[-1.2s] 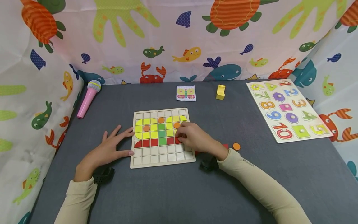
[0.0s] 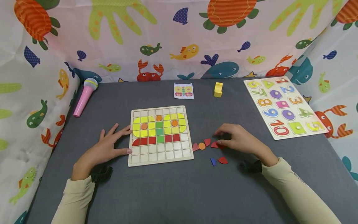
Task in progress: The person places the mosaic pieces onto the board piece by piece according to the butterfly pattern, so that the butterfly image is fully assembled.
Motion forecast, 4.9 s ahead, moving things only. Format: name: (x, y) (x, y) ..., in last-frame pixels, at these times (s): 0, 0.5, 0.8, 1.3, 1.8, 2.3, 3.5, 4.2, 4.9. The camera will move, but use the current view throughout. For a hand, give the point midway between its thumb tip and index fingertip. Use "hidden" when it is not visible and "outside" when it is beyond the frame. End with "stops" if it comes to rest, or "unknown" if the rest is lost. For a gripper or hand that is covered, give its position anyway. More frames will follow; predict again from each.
red quarter-circle mosaic tile: hidden (223, 142) (225, 137) (217, 126) (196, 128) (184, 134) stops
right hand: (216, 139) (222, 144) (223, 139) (216, 126) (198, 128) (185, 135) (188, 136) (206, 139) (207, 141)

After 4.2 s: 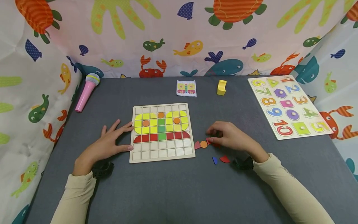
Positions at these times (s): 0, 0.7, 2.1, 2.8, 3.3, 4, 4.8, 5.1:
red quarter-circle mosaic tile: (209, 141) (210, 139) (178, 135) (146, 141) (138, 143) (136, 147) stops
right hand: (209, 137) (209, 140) (178, 134) (149, 141) (140, 142) (137, 145) (142, 144) (153, 140)

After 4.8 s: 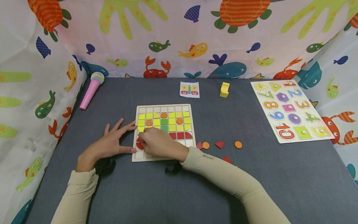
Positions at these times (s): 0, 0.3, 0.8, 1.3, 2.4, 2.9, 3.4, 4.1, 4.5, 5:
orange round mosaic tile: (206, 145) (206, 145) hidden hidden (206, 145) (202, 143) (188, 141) (163, 142) (151, 144) (148, 146)
right hand: (145, 143) (156, 139) (182, 137) (202, 141) (206, 145) (202, 142) (188, 138) (163, 141) (152, 142) (150, 144)

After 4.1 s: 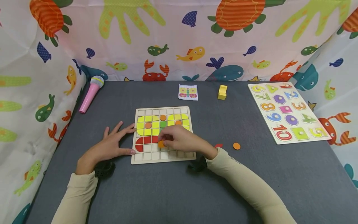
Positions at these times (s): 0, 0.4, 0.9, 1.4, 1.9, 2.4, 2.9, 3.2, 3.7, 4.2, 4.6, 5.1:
orange round mosaic tile: (162, 144) (150, 146) (147, 148) stops
right hand: (162, 143) (151, 144) (149, 146) (148, 146) (156, 148) (171, 146) (188, 141) (196, 140) (198, 146) (198, 149) (200, 148) (196, 145)

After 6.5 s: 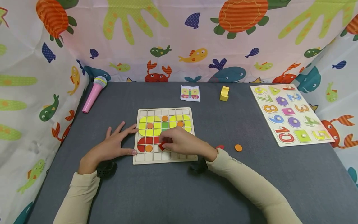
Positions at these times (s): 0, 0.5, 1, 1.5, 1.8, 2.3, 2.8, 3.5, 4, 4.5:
right hand: (163, 146) (158, 146) (158, 148) (158, 148) (158, 149) (159, 149) (179, 143) (211, 148) (217, 163) (216, 166)

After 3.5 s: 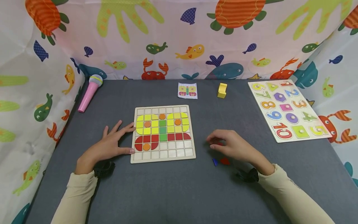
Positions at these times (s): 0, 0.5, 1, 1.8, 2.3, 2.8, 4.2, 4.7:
blue semicircle mosaic tile: (215, 162) (215, 162) (214, 161) (204, 153) (187, 149) (170, 146) (163, 144) (162, 143)
right hand: (209, 145) (216, 160) (215, 163) (204, 153) (189, 149) (173, 147) (165, 143) (165, 144)

